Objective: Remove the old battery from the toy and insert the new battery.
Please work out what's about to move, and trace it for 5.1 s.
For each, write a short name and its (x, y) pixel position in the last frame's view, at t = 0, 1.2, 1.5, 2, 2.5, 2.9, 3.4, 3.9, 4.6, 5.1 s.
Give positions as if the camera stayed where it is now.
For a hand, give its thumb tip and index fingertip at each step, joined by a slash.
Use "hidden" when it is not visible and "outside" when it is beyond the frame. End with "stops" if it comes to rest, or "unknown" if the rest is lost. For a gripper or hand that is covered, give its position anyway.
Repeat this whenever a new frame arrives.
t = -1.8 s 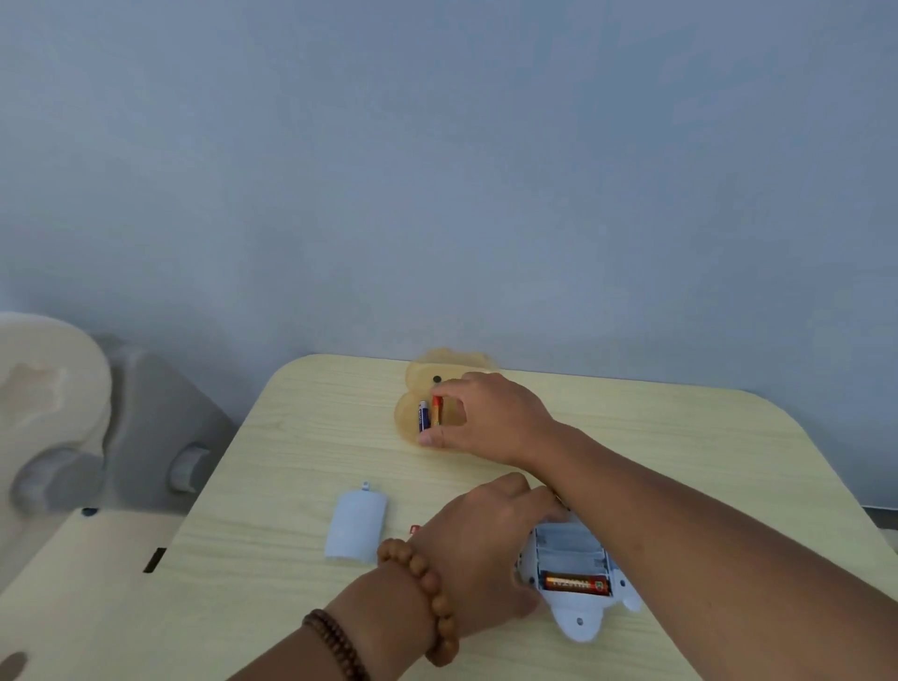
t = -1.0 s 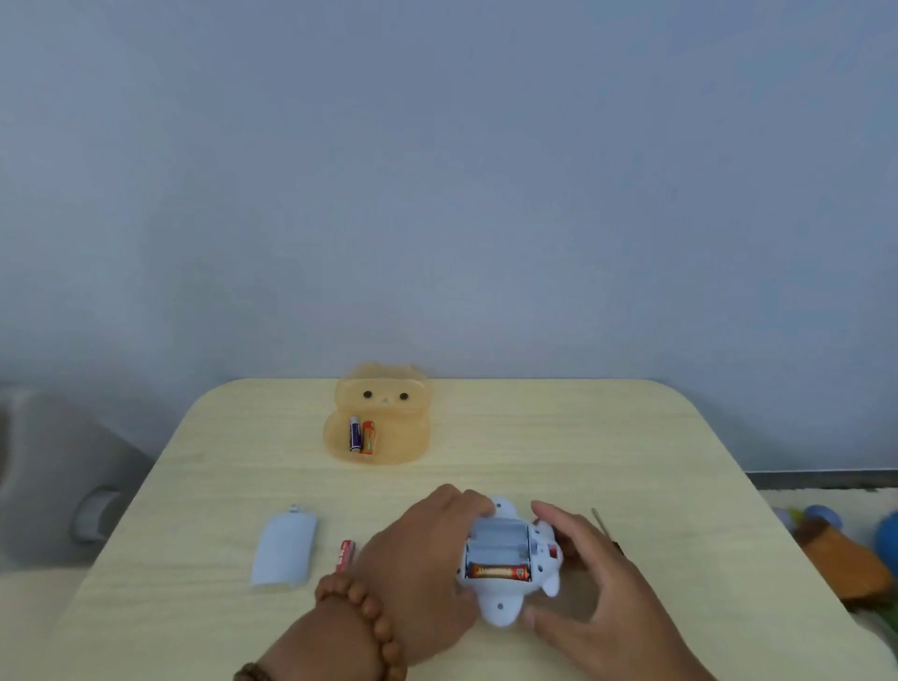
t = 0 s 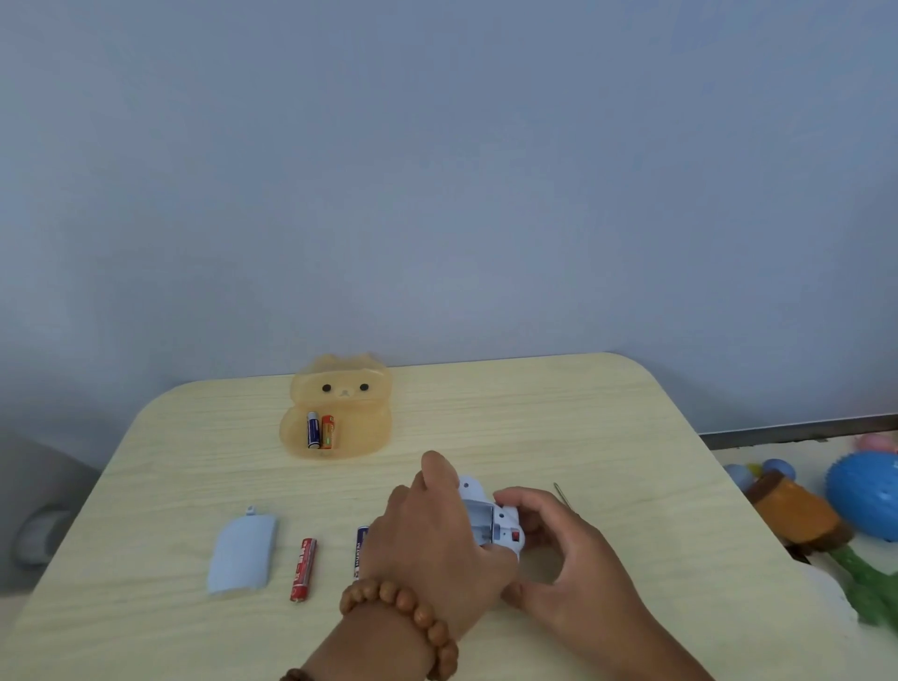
white airplane-shaped toy: (488, 527) (466, 537) (466, 538) (465, 538) (465, 537) (465, 537) (465, 538) (466, 536) (475, 541) (477, 544)
orange battery: hidden (380, 434) (334, 416) (328, 427) (326, 425) (327, 435) stops
red battery: (303, 569) (303, 569) (303, 569) (303, 569) (303, 569) (303, 569) (303, 569) (338, 527) (471, 502) (468, 505)
left hand: (520, 529)/(462, 486) (399, 447)/(393, 424) (351, 438)/(349, 405) (341, 450)/(344, 421) (334, 439)/(340, 410) (344, 453)/(335, 430) (319, 560)/(326, 488) (365, 560)/(369, 518) (479, 507)/(471, 511) (478, 513)/(485, 492)
right hand: (502, 590)/(494, 511) (481, 592)/(494, 503) (486, 597)/(491, 508) (484, 597)/(490, 501) (486, 598)/(491, 501) (485, 600)/(491, 500) (489, 593)/(495, 503) (490, 588)/(498, 501) stops

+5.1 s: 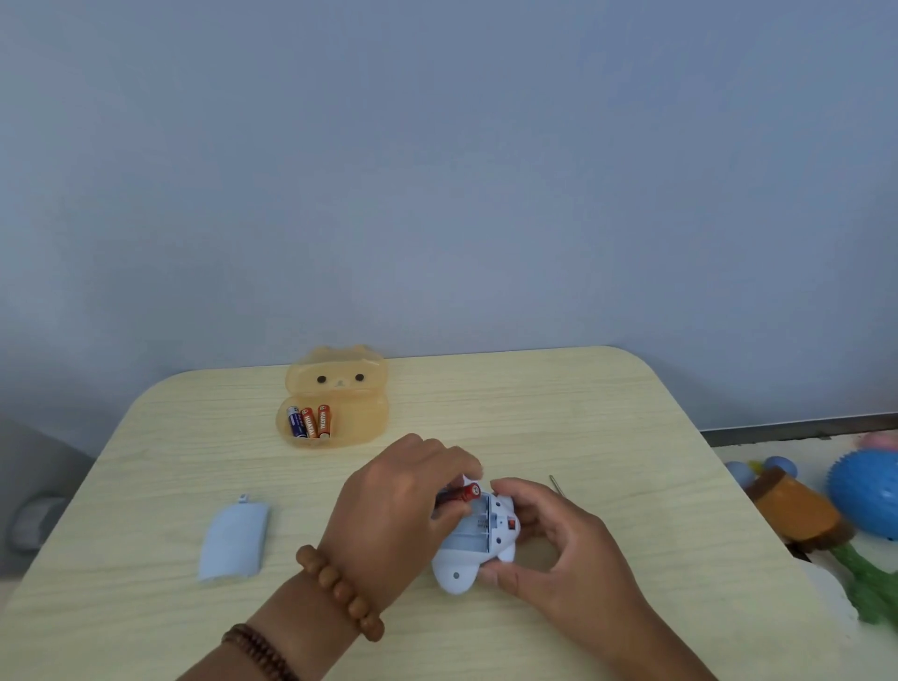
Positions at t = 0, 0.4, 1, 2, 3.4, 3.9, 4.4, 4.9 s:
white airplane-shaped toy: (470, 534) (469, 534) (465, 527) (459, 529) (451, 529) (455, 544) (459, 539) (454, 532)
red battery: (459, 493) (476, 506) (461, 502) (447, 505) stops
dark blue battery: hidden hidden hidden hidden (375, 486) (449, 520) (462, 521) (457, 524)
left hand: (470, 502)/(477, 481) (469, 508)/(482, 500) (472, 598)/(474, 465) (473, 594)/(472, 468) (380, 501)/(405, 470) (456, 517)/(474, 487) (464, 526)/(458, 493) (448, 504)/(428, 479)
right hand: (481, 572)/(493, 494) (482, 570)/(491, 490) (485, 571)/(490, 487) (469, 487)/(466, 491) (474, 481)/(466, 501) (485, 477)/(460, 495) (485, 476)/(460, 490) (482, 481)/(465, 500)

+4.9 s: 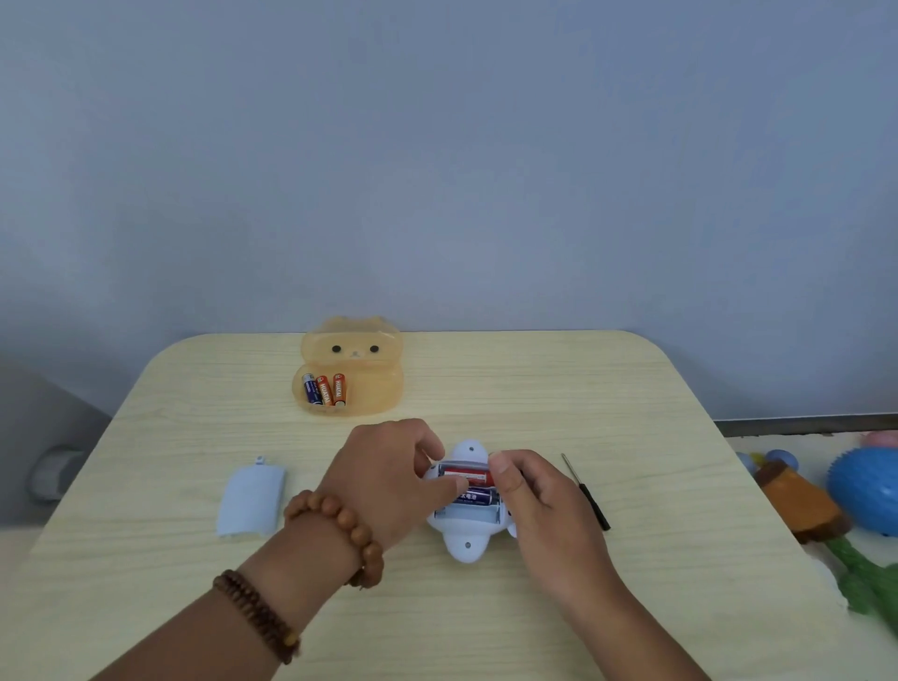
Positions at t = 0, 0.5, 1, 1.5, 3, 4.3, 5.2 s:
white airplane-shaped toy: (469, 503) (469, 502) (466, 500) (465, 499) (474, 510) (486, 496) (470, 507)
red battery: hidden hidden (390, 497) (377, 448) (484, 504) hidden (478, 518)
left hand: (464, 476)/(444, 451) (471, 473)/(442, 450) (409, 511)/(405, 475) (394, 470)/(397, 433) (494, 498)/(495, 500) (504, 491)/(496, 506) (485, 486)/(455, 457)

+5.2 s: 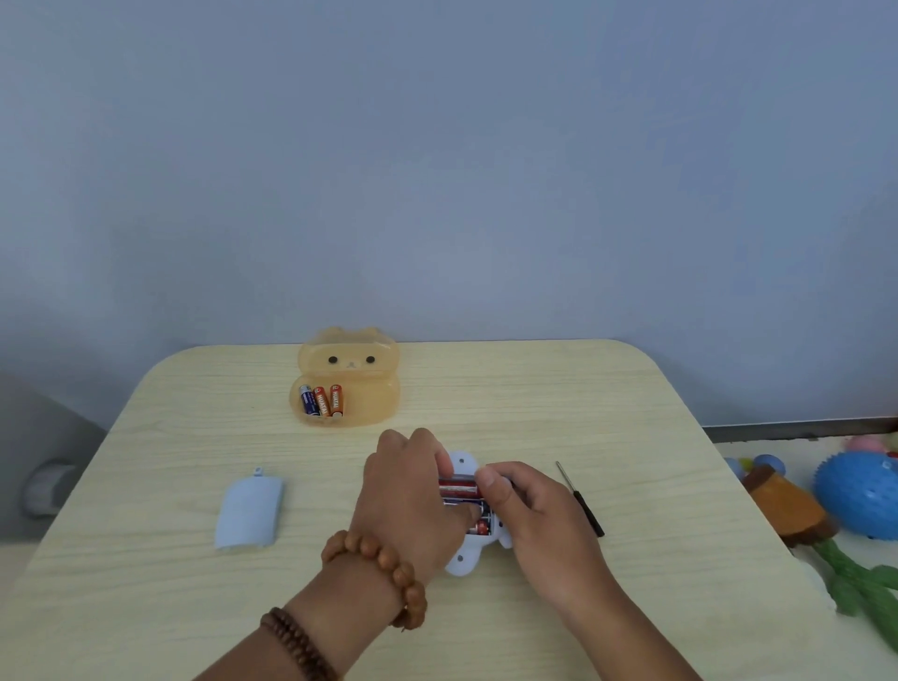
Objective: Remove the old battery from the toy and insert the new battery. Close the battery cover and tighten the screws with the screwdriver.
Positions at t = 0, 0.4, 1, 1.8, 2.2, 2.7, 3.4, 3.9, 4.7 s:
white battery cover: (250, 511) (263, 498) (443, 472) (460, 501) (462, 503) (461, 505) (464, 508) (458, 509) (466, 514)
small black-handled screwdriver: (581, 500) (581, 500) (581, 500) (581, 500) (581, 500) (581, 500) (583, 500) (552, 497) (551, 504)
left hand: (483, 495)/(453, 466) (310, 490)/(226, 464) (456, 514)/(462, 426) (469, 546)/(481, 463) (471, 548)/(479, 467) (469, 545)/(481, 468) (475, 528)/(486, 456) (472, 531)/(489, 461) (478, 532)/(497, 463)
right hand: (483, 465)/(463, 481) (484, 469)/(469, 490) (497, 455)/(466, 474) (508, 455)/(466, 471) (493, 475)/(467, 463) (498, 477)/(476, 454) (581, 517)/(597, 501) (577, 508)/(561, 498) (576, 506)/(562, 517)

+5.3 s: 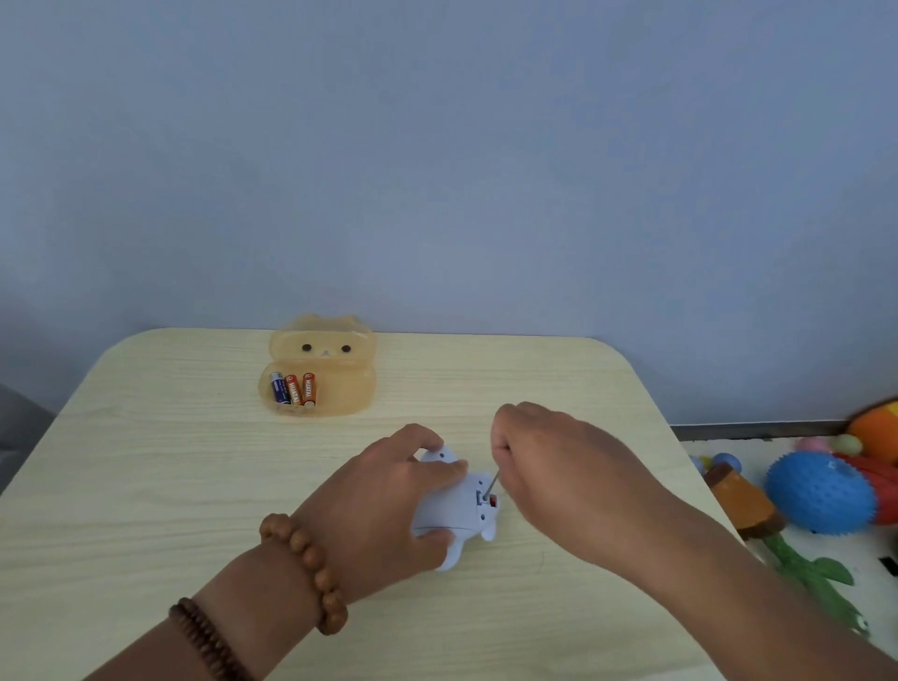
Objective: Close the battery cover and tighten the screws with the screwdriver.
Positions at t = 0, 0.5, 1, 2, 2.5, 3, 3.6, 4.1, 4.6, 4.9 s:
small black-handled screwdriver: (494, 482) (499, 481) (504, 481) (498, 488) (499, 490) (496, 495) (493, 497) (509, 480) (502, 488) (551, 453)
left hand: (453, 528)/(475, 462) (458, 539)/(481, 479) (458, 543)/(481, 468) (458, 539)/(478, 467) (457, 538)/(480, 471) (455, 537)/(478, 467) (456, 535)/(480, 469) (456, 536)/(477, 463) (453, 538)/(478, 480) (451, 529)/(472, 458)
right hand: (503, 448)/(508, 457) (477, 463)/(475, 464) (482, 480)/(452, 403) (508, 477)/(445, 433) (520, 486)/(433, 447) (524, 480)/(453, 461) (496, 479)/(451, 456) (493, 479)/(448, 444) (519, 484)/(444, 464) (530, 455)/(508, 434)

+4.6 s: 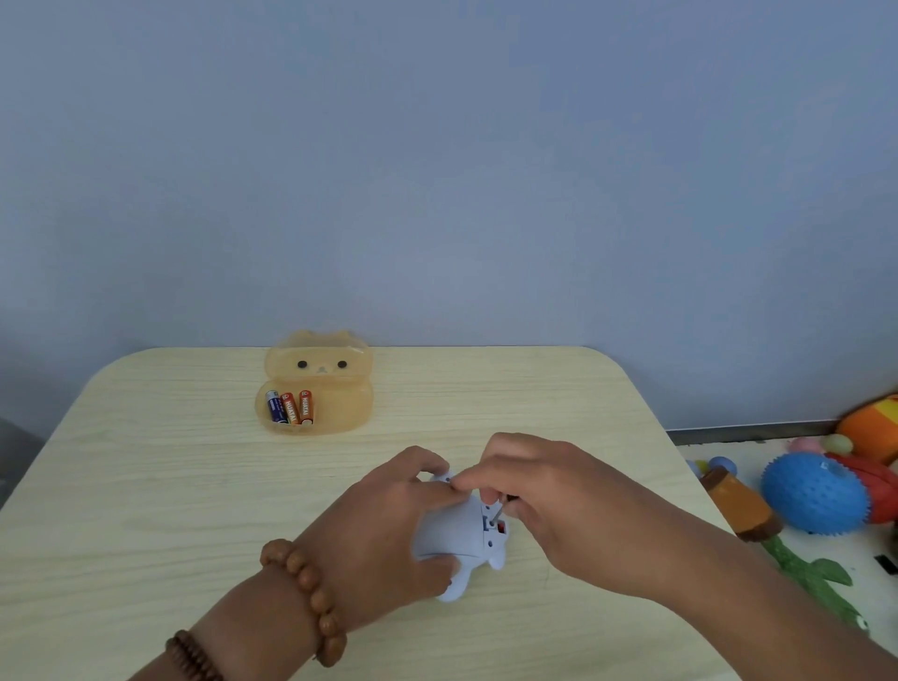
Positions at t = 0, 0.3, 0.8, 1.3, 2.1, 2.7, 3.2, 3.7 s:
white airplane-shaped toy: (459, 535) (453, 530) (441, 521) (429, 424) (441, 437) (432, 380) (423, 381) (420, 383)
white battery cover: (450, 532) (445, 526) (432, 518) (426, 434) hidden hidden hidden hidden
small black-handled screwdriver: (505, 503) (554, 466) (565, 507) (561, 516) stops
left hand: (459, 557)/(483, 497) (457, 547)/(476, 474) (448, 547)/(463, 467) (448, 471)/(438, 383) (442, 469)/(443, 385) (427, 395)/(421, 336) (421, 393)/(414, 344) (314, 334)/(279, 292)
right hand: (523, 499)/(448, 482) (534, 470)/(512, 450) (542, 512)/(539, 494) (464, 468)/(450, 410) (465, 415)/(456, 419) (449, 395)/(443, 364) (441, 394)/(433, 355) (442, 401)/(438, 352)

